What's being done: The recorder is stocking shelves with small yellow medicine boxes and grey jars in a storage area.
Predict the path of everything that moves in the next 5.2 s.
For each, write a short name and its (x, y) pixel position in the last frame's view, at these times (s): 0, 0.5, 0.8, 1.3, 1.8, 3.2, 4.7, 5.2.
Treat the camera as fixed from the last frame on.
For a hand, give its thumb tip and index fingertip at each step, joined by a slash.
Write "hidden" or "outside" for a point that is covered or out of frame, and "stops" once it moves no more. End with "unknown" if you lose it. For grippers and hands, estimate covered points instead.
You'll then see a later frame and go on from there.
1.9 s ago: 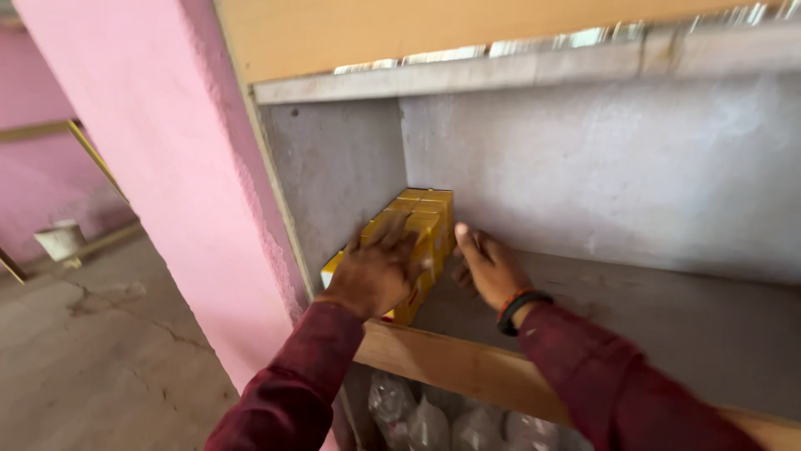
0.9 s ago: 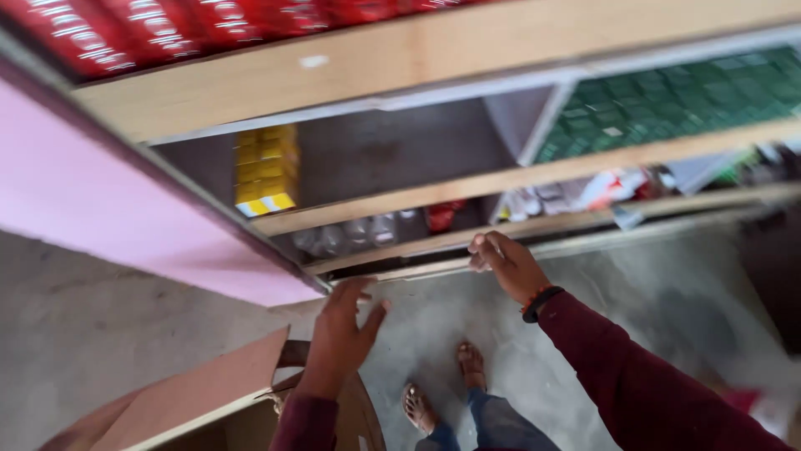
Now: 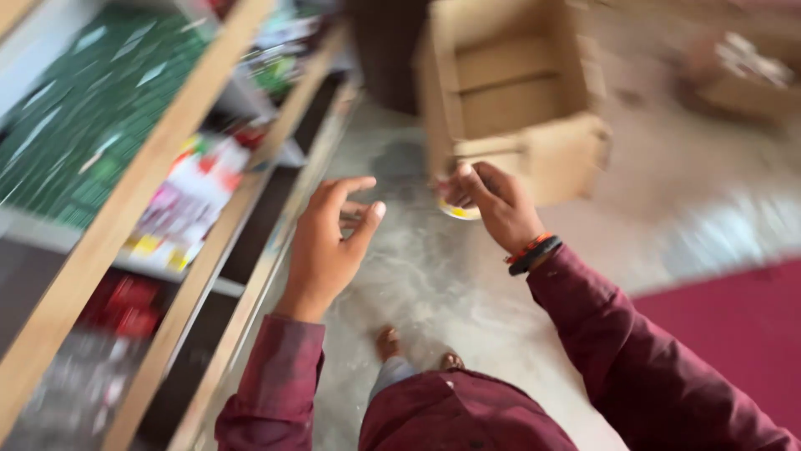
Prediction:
left hand: (379, 208)/(370, 183) (717, 176)/(724, 159) outside outside outside outside outside outside
right hand: (466, 168)/(452, 188) outside/(784, 228) outside outside outside outside outside outside

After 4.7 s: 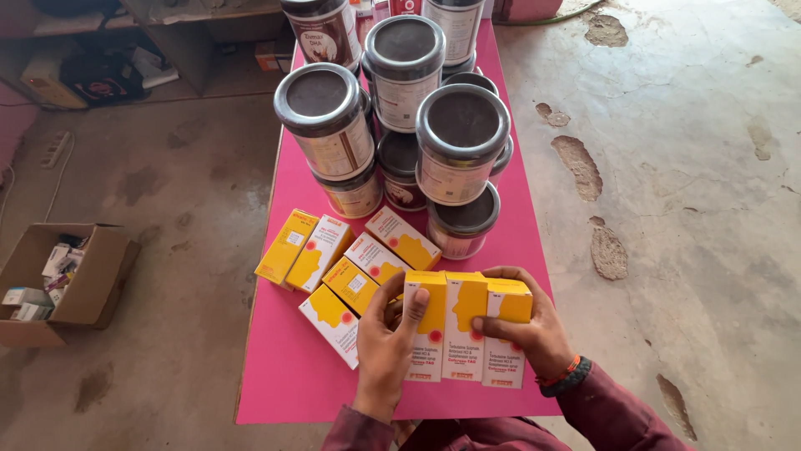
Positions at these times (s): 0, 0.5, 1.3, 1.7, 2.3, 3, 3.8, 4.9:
yellow and white medicine box: (506, 333) (502, 360) outside outside outside hidden hidden hidden
yellow and white medicine box: (464, 326) (458, 354) (525, 438) outside outside hidden hidden hidden
yellow and white medicine box: (424, 326) (414, 358) (477, 413) outside outside outside hidden hidden
left hand: (419, 293)/(406, 271) (453, 366)/(426, 316) (524, 444)/(519, 383) outside outside unknown
right hand: (477, 324)/(484, 277) (478, 325)/(476, 291) (629, 423)/(583, 397) outside outside unknown

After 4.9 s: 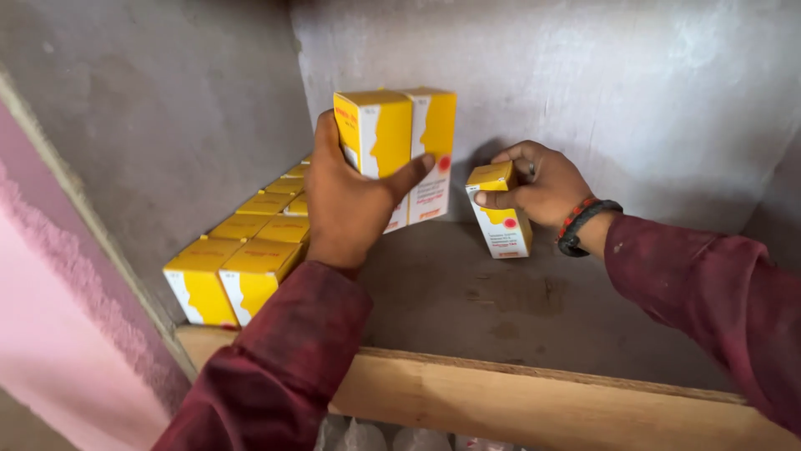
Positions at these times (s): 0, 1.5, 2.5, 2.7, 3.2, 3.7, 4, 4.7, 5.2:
yellow and white medicine box: (501, 210) (409, 222) (398, 156) stops
yellow and white medicine box: (431, 153) (419, 143) (426, 146) (426, 148) (416, 210) (406, 206) (404, 205) (396, 169) (396, 169)
yellow and white medicine box: (378, 160) (369, 161) (376, 162) (375, 161) (356, 150) (358, 149) (356, 149) (368, 164) (389, 226)
left hand: (432, 156)/(373, 117) (417, 153)/(355, 124) (423, 153)/(359, 126) (422, 151)/(358, 122) (415, 142)/(351, 128) (409, 136)/(338, 112) (405, 138)/(336, 115) (398, 125)/(352, 125) (347, 114)/(347, 101)
right hand: (483, 201)/(495, 166) (425, 225)/(406, 210) (422, 257)/(408, 243) (442, 142)/(431, 158) (421, 218)/(404, 198) (414, 237)/(422, 224) (404, 214)/(423, 160) (418, 143)/(409, 152) (390, 231)/(386, 201)

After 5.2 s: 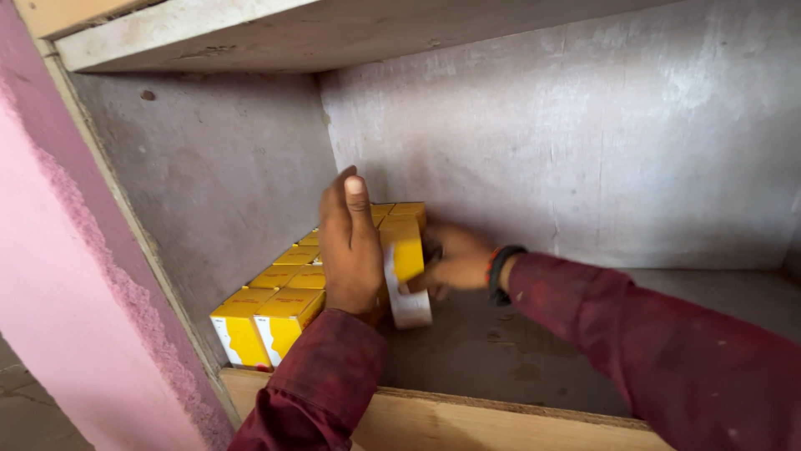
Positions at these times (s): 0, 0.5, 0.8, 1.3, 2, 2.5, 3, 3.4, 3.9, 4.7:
yellow and white medicine box: (405, 276) (399, 275) (398, 277) (386, 279) (358, 282) (358, 282) (358, 282) hidden hidden hidden
left hand: (355, 185)/(359, 172) (369, 181)/(366, 181) (374, 181)/(370, 184) (410, 230)/(388, 221) outside unknown
right hand: (403, 282)/(400, 253) (410, 306)/(423, 279) (428, 310)/(416, 296) (427, 329)/(416, 309) (416, 343)/(453, 332) unknown

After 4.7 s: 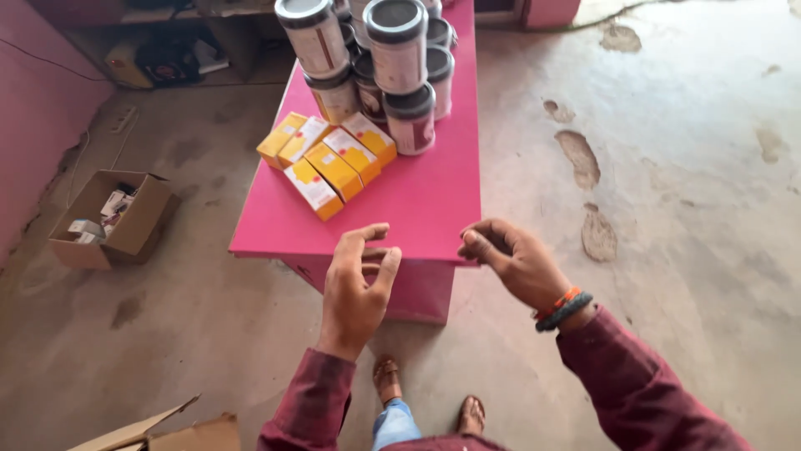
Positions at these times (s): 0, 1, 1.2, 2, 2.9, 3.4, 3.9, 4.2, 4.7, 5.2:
yellow and white medicine box: (313, 189) (313, 189) (313, 189) (316, 189) (326, 224) (323, 206) (320, 184) (317, 169) (326, 158) (336, 150)
yellow and white medicine box: (334, 170) (334, 170) (334, 170) (334, 170) (334, 170) (337, 175) (336, 205) (340, 142) (347, 139) (356, 134)
left hand: (395, 251)/(384, 228) (308, 148)/(305, 137) (314, 161)/(304, 149) (348, 217)/(288, 169) (334, 225)/(334, 205) unknown
right hand: (471, 238)/(462, 239) (382, 141)/(387, 146) (388, 154)/(394, 153) (367, 186)/(359, 154) (356, 191)/(355, 182) (353, 194)/(354, 188) (367, 215)/(354, 206) (349, 168)/(348, 161) (351, 145)/(348, 161) (346, 152)/(345, 156)

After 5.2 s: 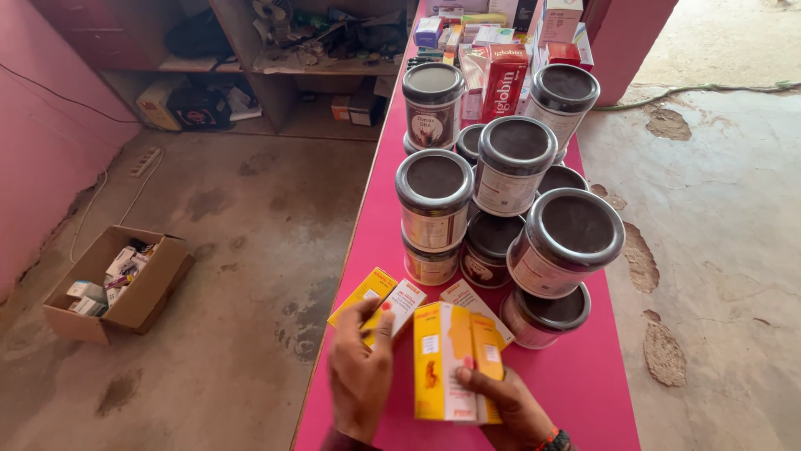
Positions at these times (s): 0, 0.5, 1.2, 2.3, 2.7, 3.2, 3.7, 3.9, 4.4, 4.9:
yellow and white medicine box: (446, 362) (465, 357) (460, 372) outside outside hidden hidden hidden hidden hidden
yellow and white medicine box: (488, 366) (510, 363) (504, 369) outside hidden hidden hidden hidden hidden hidden
yellow and white medicine box: (397, 308) (404, 318) (349, 419) outside outside hidden hidden hidden hidden hidden
left hand: (388, 312)/(383, 303) (413, 356)/(385, 310) (323, 393)/(328, 371) outside unknown
right hand: (463, 373)/(448, 353) (484, 365)/(472, 350) (479, 379)/(463, 359) outside unknown

